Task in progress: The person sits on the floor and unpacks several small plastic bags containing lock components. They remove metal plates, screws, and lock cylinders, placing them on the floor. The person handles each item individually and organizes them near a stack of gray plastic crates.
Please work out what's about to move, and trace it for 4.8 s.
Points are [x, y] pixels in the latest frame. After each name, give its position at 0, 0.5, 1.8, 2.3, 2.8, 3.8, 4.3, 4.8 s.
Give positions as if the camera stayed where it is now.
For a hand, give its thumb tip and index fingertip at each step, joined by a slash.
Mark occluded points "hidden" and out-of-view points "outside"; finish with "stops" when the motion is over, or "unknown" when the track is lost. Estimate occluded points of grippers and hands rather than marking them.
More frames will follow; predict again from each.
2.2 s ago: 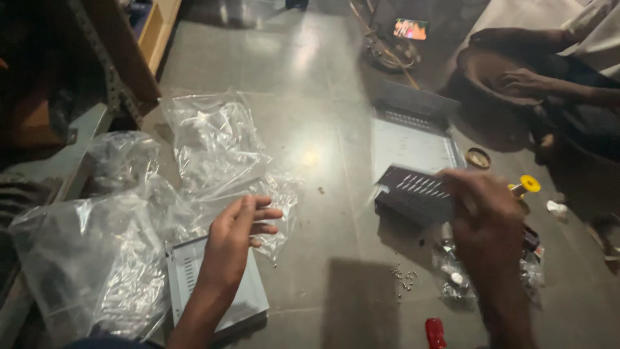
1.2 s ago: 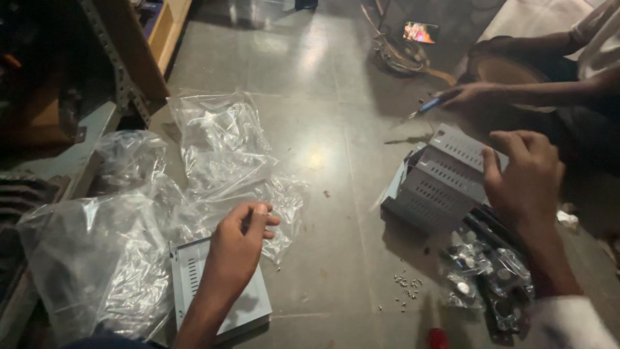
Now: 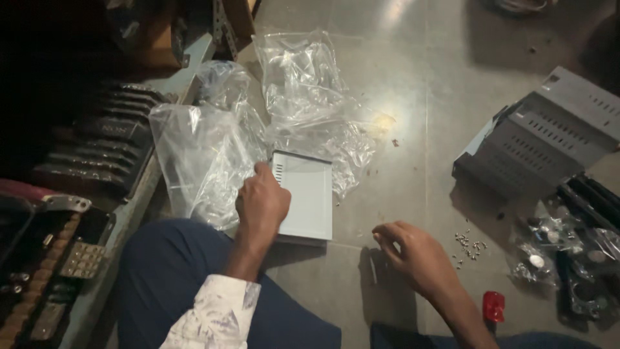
light gray vented metal trays: [298, 197] [335, 210] [387, 217] [388, 221] [369, 328] hidden hidden hidden
left hand: [272, 186]/[264, 174] [303, 194]/[310, 174] [345, 208]/[357, 177] [340, 219]/[349, 188] [316, 305]/[300, 287] unknown
right hand: [378, 238]/[377, 234] [354, 265]/[353, 222] [414, 217]/[427, 205] [400, 234]/[401, 225] [413, 277]/[400, 274] [416, 249]/[399, 255] [422, 271]/[409, 267] [481, 259]/[484, 255]

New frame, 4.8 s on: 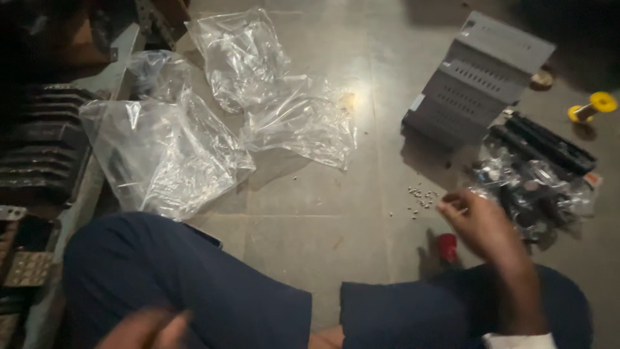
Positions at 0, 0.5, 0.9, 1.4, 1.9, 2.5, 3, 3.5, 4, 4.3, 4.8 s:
pile of small screws: [421, 199] [421, 199] [421, 199] [421, 199] [421, 194] [421, 188] [417, 181] [413, 175] stops
large clear plastic bag: [300, 121] [300, 121] [300, 121] [300, 121] [300, 121] [300, 121] [300, 121] [300, 121] [300, 121] [287, 110] [228, 106]
small clear bag of parts: [480, 201] [480, 201] [480, 201] [480, 201] [480, 201] [480, 201] [480, 201] [480, 201] [480, 201] [464, 189] [413, 154]
right hand: [439, 208]/[443, 205] [444, 193]/[444, 189] [435, 203]/[443, 194] [381, 211]/[437, 195] [396, 192]/[418, 170] [517, 154]/[481, 144] [569, 160]/[514, 145] [570, 168]/[540, 169] [461, 213]/[482, 213] [460, 200]/[472, 196] [411, 172]/[425, 166]

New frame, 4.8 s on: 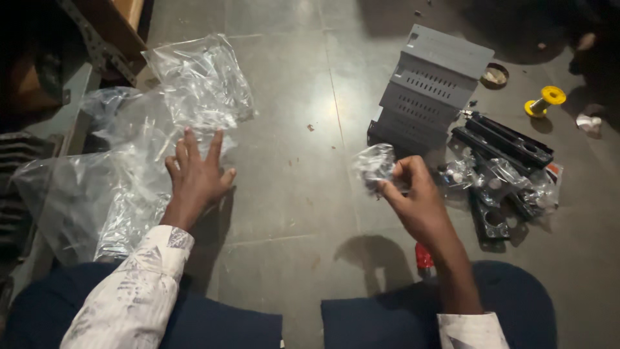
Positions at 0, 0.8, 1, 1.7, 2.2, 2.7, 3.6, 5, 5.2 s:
large clear plastic bag: [189, 136] [224, 153] stops
small clear bag of parts: [374, 167] [293, 208] [297, 199] [302, 212] [298, 215] [300, 209] [300, 213] [287, 209] [314, 197]
stubby red screwdriver: [423, 257] [423, 257] [423, 257] [420, 233] [330, 203] [329, 190] [339, 214] [329, 224] [340, 228]
left hand: [242, 166]/[224, 117] [293, 181]/[299, 183] [302, 173]/[305, 181] [303, 186]/[307, 196] [311, 188]/[310, 196] [316, 192]/[317, 189] [309, 183]/[314, 186] [270, 178]/[284, 181] [313, 190]/[322, 203]
right hand: [381, 181]/[394, 174] [327, 202]/[323, 200] [333, 195]/[330, 195] [409, 241]/[420, 229] [327, 210]/[337, 194] [332, 187]/[338, 177] [320, 209]/[321, 213] [320, 207]/[318, 219] [343, 196]/[338, 206]

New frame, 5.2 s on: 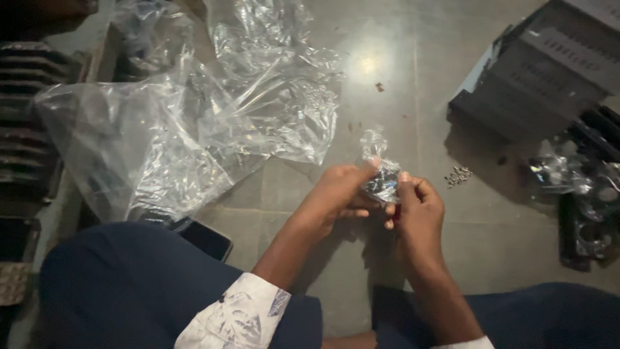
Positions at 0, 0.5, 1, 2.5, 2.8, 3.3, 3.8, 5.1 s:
small clear bag of parts: [380, 176] [375, 176] [373, 170] [318, 133] [310, 137] [340, 159] hidden hidden
small clear inner pouch: hidden hidden hidden [401, 177] [400, 177] [398, 178] [400, 172] [383, 183]
left hand: [367, 164]/[372, 178] [370, 169]/[364, 167] [361, 152]/[359, 148] [315, 122]/[314, 124] [316, 121]/[313, 126] [352, 163]/[348, 151] [385, 184]/[385, 175] [368, 166]/[366, 169]
right hand: [401, 176]/[391, 186] [389, 182]/[388, 185] [402, 174]/[401, 171] [400, 180]/[410, 174] [409, 174]/[411, 185] [415, 177]/[419, 176] [421, 171]/[415, 169] [400, 179]/[394, 175]

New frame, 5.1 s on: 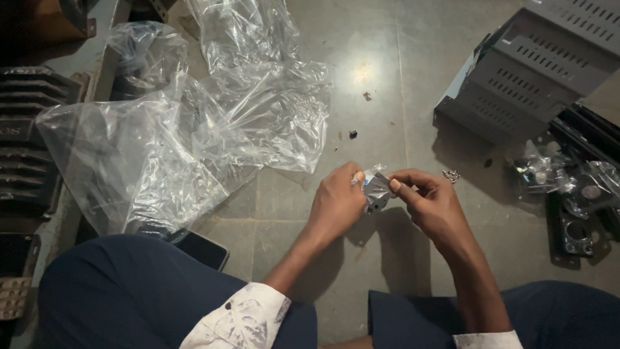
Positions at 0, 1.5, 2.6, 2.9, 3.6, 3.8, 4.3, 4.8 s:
stubby red screwdriver: hidden hidden hidden hidden [421, 191] [427, 187] [435, 184] hidden
small clear inner pouch: [376, 188] [376, 196] [384, 181] [390, 179] [381, 183] [382, 179] [385, 164] [380, 167]
black rectangular plate: hidden hidden hidden [386, 184] [378, 187] [379, 185] [376, 201] [376, 201]
left hand: [360, 173]/[359, 175] [376, 192]/[373, 184] [376, 182]/[370, 172] [373, 179]/[365, 167] [370, 176]/[373, 165] [369, 175]/[367, 159] [370, 163]/[362, 154] [367, 150]/[373, 152]
right hand: [392, 184]/[386, 180] [383, 184]/[381, 177] [387, 182]/[386, 179] [397, 183]/[397, 178] [392, 181]/[393, 171] [399, 175]/[399, 169] [406, 167]/[407, 166] [397, 172]/[391, 183]

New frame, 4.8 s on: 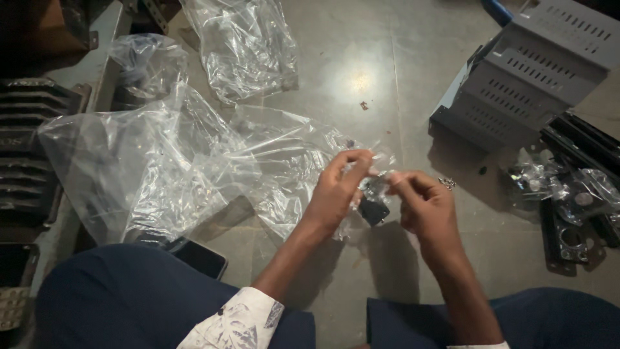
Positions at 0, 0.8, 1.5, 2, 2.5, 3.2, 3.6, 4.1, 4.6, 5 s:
large clear plastic bag: [286, 167] [286, 167] [240, 146] [249, 140] [241, 141] [245, 133] stops
small clear inner pouch: [377, 174] [388, 181] [519, 243] [523, 242] [523, 242] [523, 242] [523, 242] [523, 242] hidden hidden
black rectangular plate: [373, 210] [373, 210] [373, 210] [373, 210] [394, 196] [386, 133] stops
black cylindrical knob: hidden hidden [379, 180] [379, 180] [379, 180] [380, 184] [378, 134] [354, 116] stops
left hand: [364, 158]/[370, 160] [356, 160]/[369, 166] [273, 157]/[267, 150] [301, 157]/[267, 118] [308, 165]/[274, 132] [309, 171]/[283, 145] [343, 184]/[349, 171] [348, 185]/[347, 176] stops
right hand: [394, 180]/[388, 190] [405, 181]/[405, 173] [554, 226]/[571, 226] [371, 219]/[393, 202] [405, 202]/[413, 197] [391, 196]/[376, 165] [384, 154]/[381, 124] [389, 197]/[387, 186] [476, 177]/[486, 168] [481, 179]/[490, 172]

